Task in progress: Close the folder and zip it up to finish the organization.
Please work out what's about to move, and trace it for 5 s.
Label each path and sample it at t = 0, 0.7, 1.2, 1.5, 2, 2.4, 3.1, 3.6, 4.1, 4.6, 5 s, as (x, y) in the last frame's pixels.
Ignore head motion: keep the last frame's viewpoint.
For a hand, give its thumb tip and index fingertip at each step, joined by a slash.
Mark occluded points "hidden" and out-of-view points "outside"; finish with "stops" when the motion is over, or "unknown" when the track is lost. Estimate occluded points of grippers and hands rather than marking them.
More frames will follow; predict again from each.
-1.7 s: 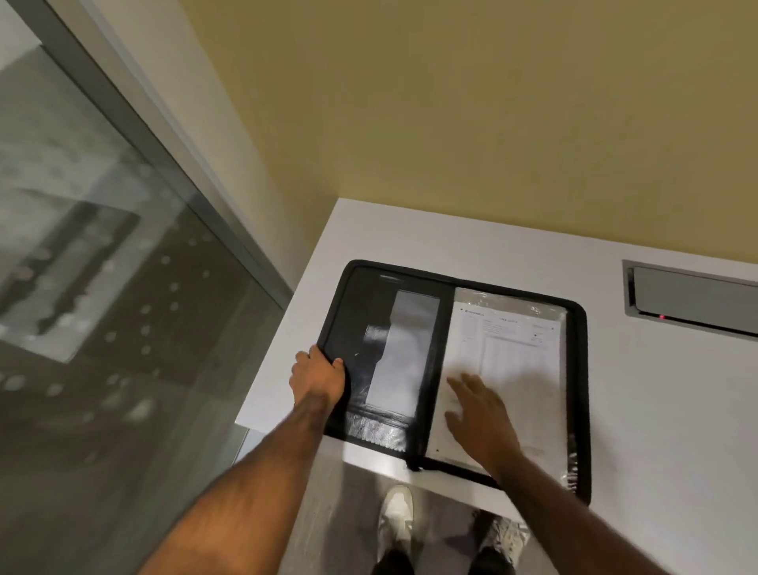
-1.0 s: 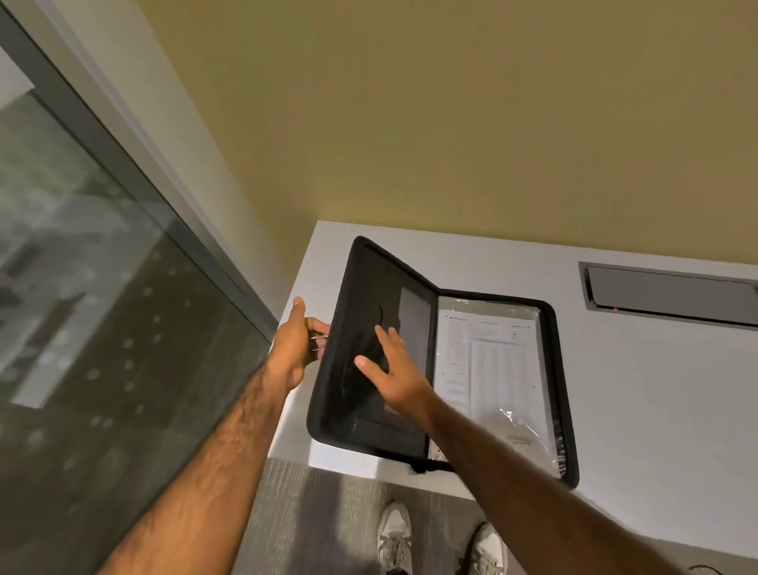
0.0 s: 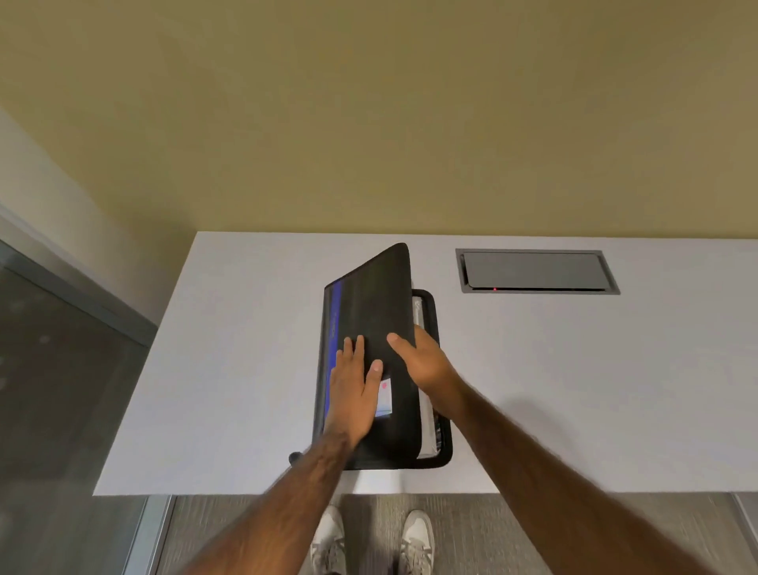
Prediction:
black zip portfolio folder with blue stripe: (379, 368) (387, 372) (390, 345) (387, 345) (387, 346) (385, 347) (385, 348) (383, 348) (383, 350) (386, 347) (389, 346)
left hand: (380, 363)/(359, 338) (358, 402)/(341, 371) (334, 381)/(334, 354) (301, 433)/(319, 418) (320, 446)/(325, 446) (317, 446)/(321, 447) (310, 438)/(311, 444) (304, 435)/(306, 443) (297, 428)/(303, 428) (413, 441)/(420, 430) (411, 442)/(422, 436)
right hand: (395, 334)/(396, 325) (439, 386)/(434, 376) (434, 359)/(440, 346) (429, 402)/(427, 388) (329, 455)/(344, 443) (318, 446)/(327, 461) (348, 432)/(355, 435) (409, 434)/(408, 444) (440, 431)/(440, 438) (439, 430)/(445, 442) (453, 430)/(457, 436)

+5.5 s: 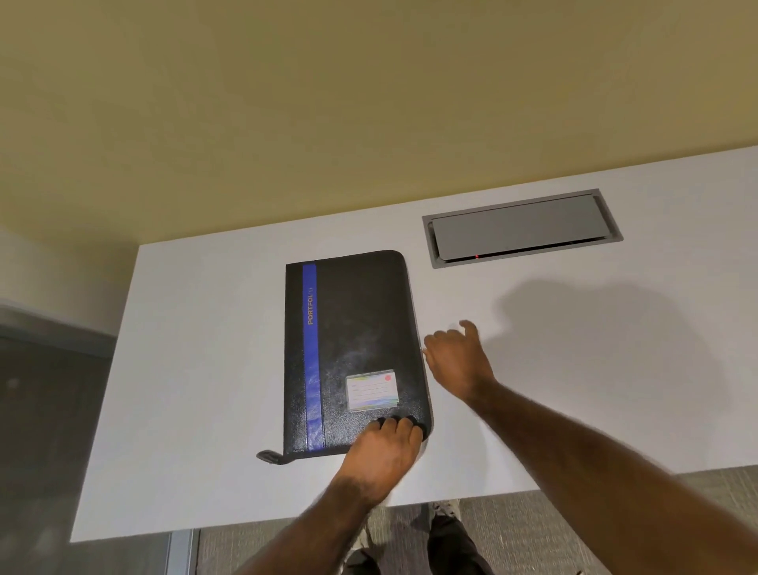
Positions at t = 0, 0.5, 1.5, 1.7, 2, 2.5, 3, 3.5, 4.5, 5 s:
black zip portfolio folder with blue stripe: (353, 352) (357, 353) (365, 359) (365, 358) (367, 356) (367, 358) stops
left hand: (390, 456)/(401, 452) (401, 442)/(403, 458) (423, 280)/(419, 259) (419, 278)/(421, 258) (418, 271)/(420, 254) (388, 255)/(379, 242) (367, 264)/(345, 252) (379, 257)/(372, 248) (388, 253)/(383, 245) (352, 258)/(342, 251)
right hand: (435, 358)/(437, 346) (422, 289)/(425, 280) (419, 319)/(421, 321) (420, 312)/(422, 315) (419, 308)/(422, 313) (421, 311)/(425, 313) (418, 312)/(421, 315) (401, 300)/(412, 300) (404, 278)/(409, 278) (404, 285)/(410, 281)

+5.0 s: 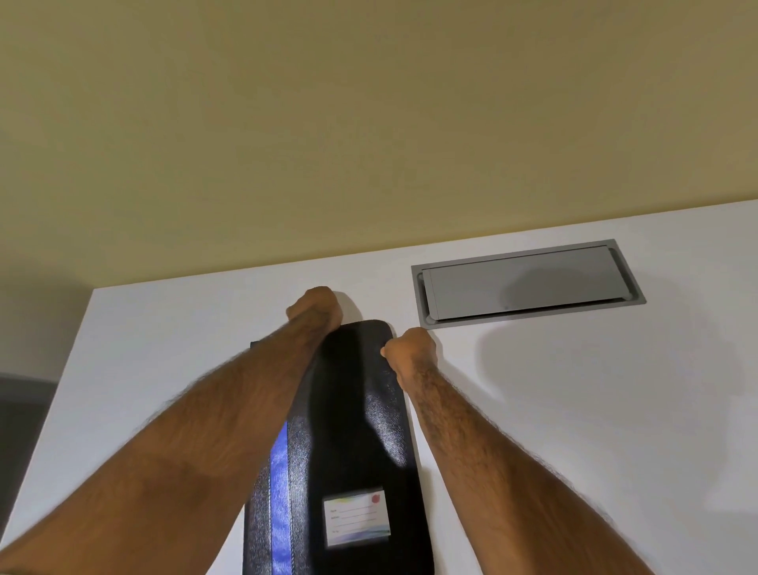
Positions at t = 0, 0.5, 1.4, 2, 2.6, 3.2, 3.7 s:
black zip portfolio folder with blue stripe: (336, 445) (334, 451) (328, 460) (324, 446) (338, 364) (345, 356) (340, 353)
left hand: (327, 315)/(318, 304) (249, 333)/(241, 335) (253, 473)/(264, 467) (251, 465)/(254, 449) (268, 370)/(263, 361) (272, 361)/(275, 352) (310, 376)/(293, 345)
right hand: (385, 351)/(394, 343) (388, 346)/(396, 347) (399, 466)/(402, 452) (401, 462)/(392, 432) (410, 368)/(406, 345) (416, 349)/(408, 339) (398, 366)/(404, 335)

